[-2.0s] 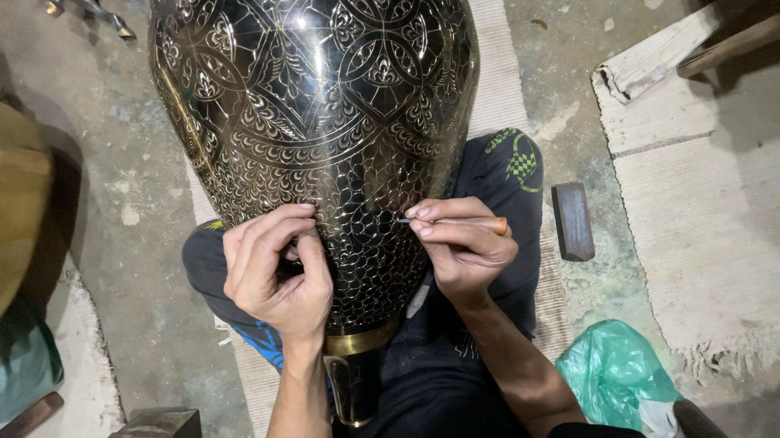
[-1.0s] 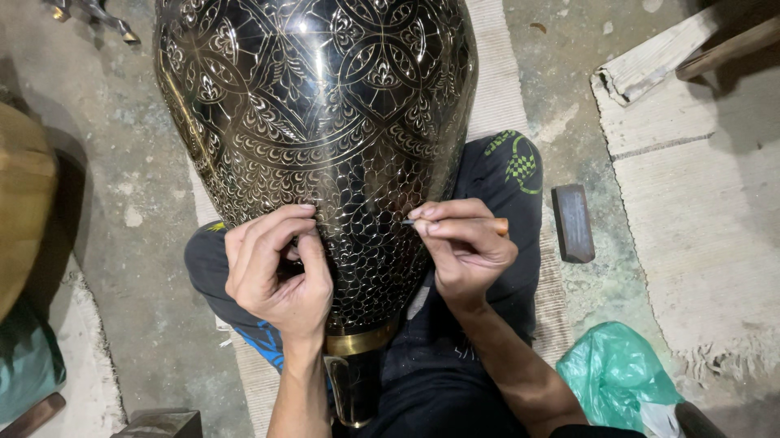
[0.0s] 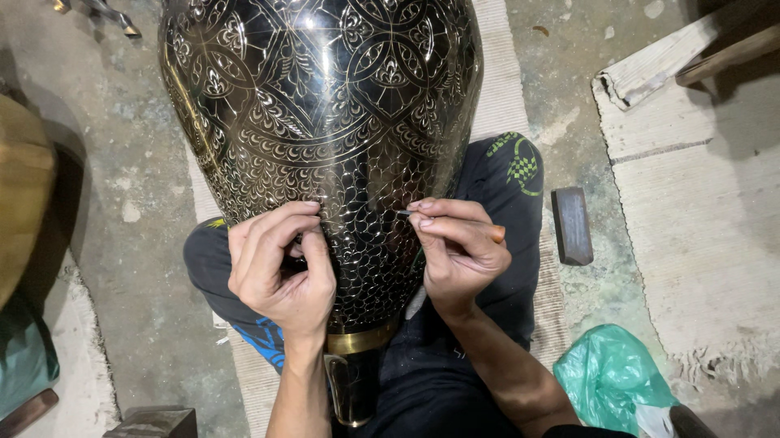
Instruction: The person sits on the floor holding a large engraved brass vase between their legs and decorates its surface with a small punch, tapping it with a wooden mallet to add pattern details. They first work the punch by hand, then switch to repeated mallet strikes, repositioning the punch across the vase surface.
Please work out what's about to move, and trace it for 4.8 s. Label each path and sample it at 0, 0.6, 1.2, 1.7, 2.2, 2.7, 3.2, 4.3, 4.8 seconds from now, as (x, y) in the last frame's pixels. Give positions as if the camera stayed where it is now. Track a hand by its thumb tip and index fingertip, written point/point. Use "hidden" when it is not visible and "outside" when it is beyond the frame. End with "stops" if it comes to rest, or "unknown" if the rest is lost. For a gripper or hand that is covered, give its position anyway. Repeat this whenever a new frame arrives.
right hand: (412, 214)/(419, 221) (409, 221)/(418, 229) (420, 203)/(426, 198) (415, 205)/(419, 207) (413, 206)/(419, 209) (410, 211)/(417, 214) (415, 211)/(421, 216) (401, 212)/(407, 216) (405, 202)/(409, 204)

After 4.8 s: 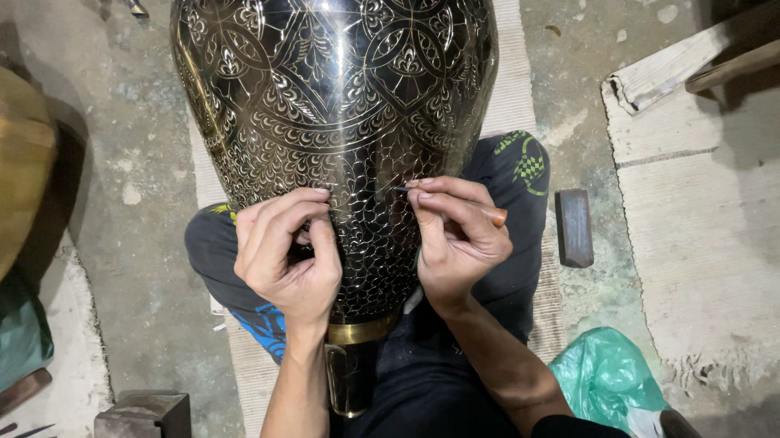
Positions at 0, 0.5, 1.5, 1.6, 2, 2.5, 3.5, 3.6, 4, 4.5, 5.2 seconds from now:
metal punch with orange handle: (459, 204) (460, 206) (460, 208) (458, 210) (458, 209) (465, 200) (467, 197) (467, 198) (472, 192) (449, 138) (468, 128)
left hand: (317, 207)/(323, 205) (318, 208)/(324, 207) (320, 207)/(327, 206) (321, 208)/(328, 207) (322, 208)/(328, 206) (320, 207)/(327, 206) (320, 208)/(327, 207) (320, 208)/(327, 207) (316, 209)/(322, 208) (322, 210)/(329, 209) (341, 209)/(345, 203)
right hand: (414, 193)/(418, 195) (408, 197)/(415, 201) (410, 201)/(418, 206) (409, 202)/(415, 208) (406, 201)/(412, 205) (419, 189)/(426, 191) (422, 181)/(432, 183) (422, 181)/(431, 185) (430, 176)/(440, 180) (394, 150)/(397, 144) (419, 143)/(417, 150)

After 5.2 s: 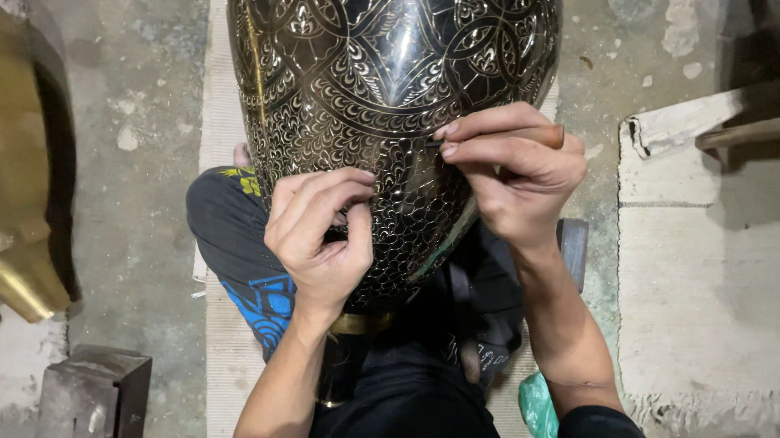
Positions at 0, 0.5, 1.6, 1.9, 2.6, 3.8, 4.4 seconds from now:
metal punch with orange handle: (506, 137) (509, 135) (491, 134) (493, 137) (498, 192) (375, 168) (398, 155)
dark wooden mallet stick: (461, 310) (461, 310) (461, 310) (461, 310) hidden (469, 255) (524, 254)
left hand: (357, 194)/(366, 189) (357, 198)/(367, 191) (340, 196)/(348, 194) (339, 194)/(347, 192) (368, 192)/(375, 185) (371, 185)/(391, 151) (417, 183)/(424, 141)
right hand: (451, 143)/(450, 149) (451, 145)/(452, 153) (456, 159)/(438, 165) (449, 156)/(445, 165) (455, 188)/(461, 192) (454, 273)/(486, 244) (486, 292)/(500, 289)

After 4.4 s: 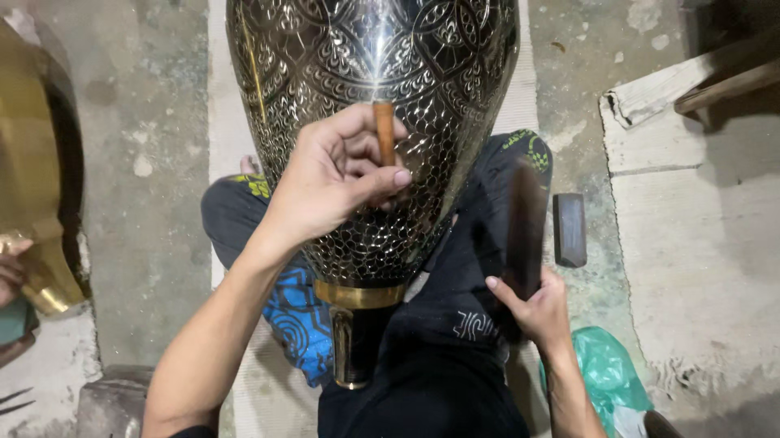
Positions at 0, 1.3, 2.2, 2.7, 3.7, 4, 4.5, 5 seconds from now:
metal punch with orange handle: (386, 148) (422, 172) (427, 177) (427, 177) (434, 171) (435, 169) (431, 165) (418, 123)
dark wooden mallet stick: (524, 241) (526, 216) (559, 191) (558, 191) (624, 198) (615, 176) (708, 135) (621, 176)
left hand: (407, 173)/(409, 134) (422, 194)/(439, 159) (430, 196)/(443, 149) (431, 198)/(445, 146) (437, 195)/(456, 144) (437, 194)/(456, 144) (435, 187)/(449, 137) (429, 147)/(439, 90)
right hand: (491, 282)/(505, 278) (528, 252)/(548, 228) (614, 222)/(613, 178) (612, 223)/(615, 184) (615, 233)/(615, 184) (614, 228)/(610, 166) (625, 203)/(646, 153) (590, 241)/(604, 199)

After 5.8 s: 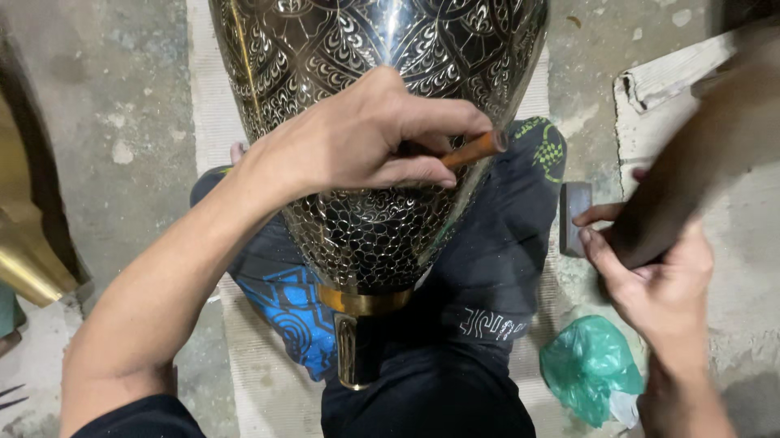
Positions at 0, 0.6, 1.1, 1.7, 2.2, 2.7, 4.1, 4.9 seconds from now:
metal punch with orange handle: (459, 157) (460, 158) (459, 158) (462, 155) (462, 144) (466, 155) (467, 171) (468, 169)
dark wooden mallet stick: (682, 176) (598, 199) (591, 201) (613, 206) (564, 186) (562, 192) (594, 237) (604, 232)
left hand: (452, 184)/(484, 133) (453, 185)/(490, 133) (453, 184)/(492, 134) (459, 180)/(499, 133) (462, 173)/(494, 118) (457, 183)/(499, 129) (458, 193)/(502, 158) (462, 193)/(498, 160)
right hand: (593, 240)/(638, 180) (604, 241)/(621, 190) (597, 240)/(611, 190) (582, 234)/(601, 182) (578, 252)/(585, 181) (565, 245)/(580, 187) (564, 255)/(603, 216) (570, 245)/(607, 210)

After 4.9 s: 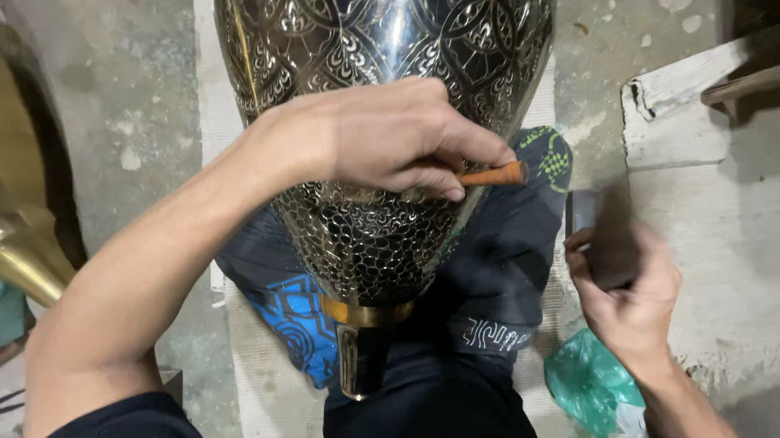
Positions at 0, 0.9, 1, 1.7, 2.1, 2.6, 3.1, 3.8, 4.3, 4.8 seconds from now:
dark wooden mallet stick: (612, 241) (605, 254) (567, 227) (567, 231) (576, 236) (573, 241) (600, 245) (661, 231) (667, 248) (622, 240)
left hand: (467, 203)/(504, 169) (464, 200)/(512, 161) (470, 201)/(514, 161) (470, 207)/(521, 168) (463, 207)/(513, 175) (467, 208)/(516, 184) (468, 214)/(526, 187) (463, 213)/(496, 184) (466, 204)/(504, 168) (454, 209)/(504, 179)
right hand: (576, 253)/(615, 219) (573, 263)/(582, 241) (556, 275)/(574, 224) (562, 274)/(591, 228) (571, 269)/(598, 230) (561, 254)/(587, 225) (568, 246)/(606, 225) (564, 239)/(598, 223) (563, 239)/(620, 217) (553, 252)/(561, 245)

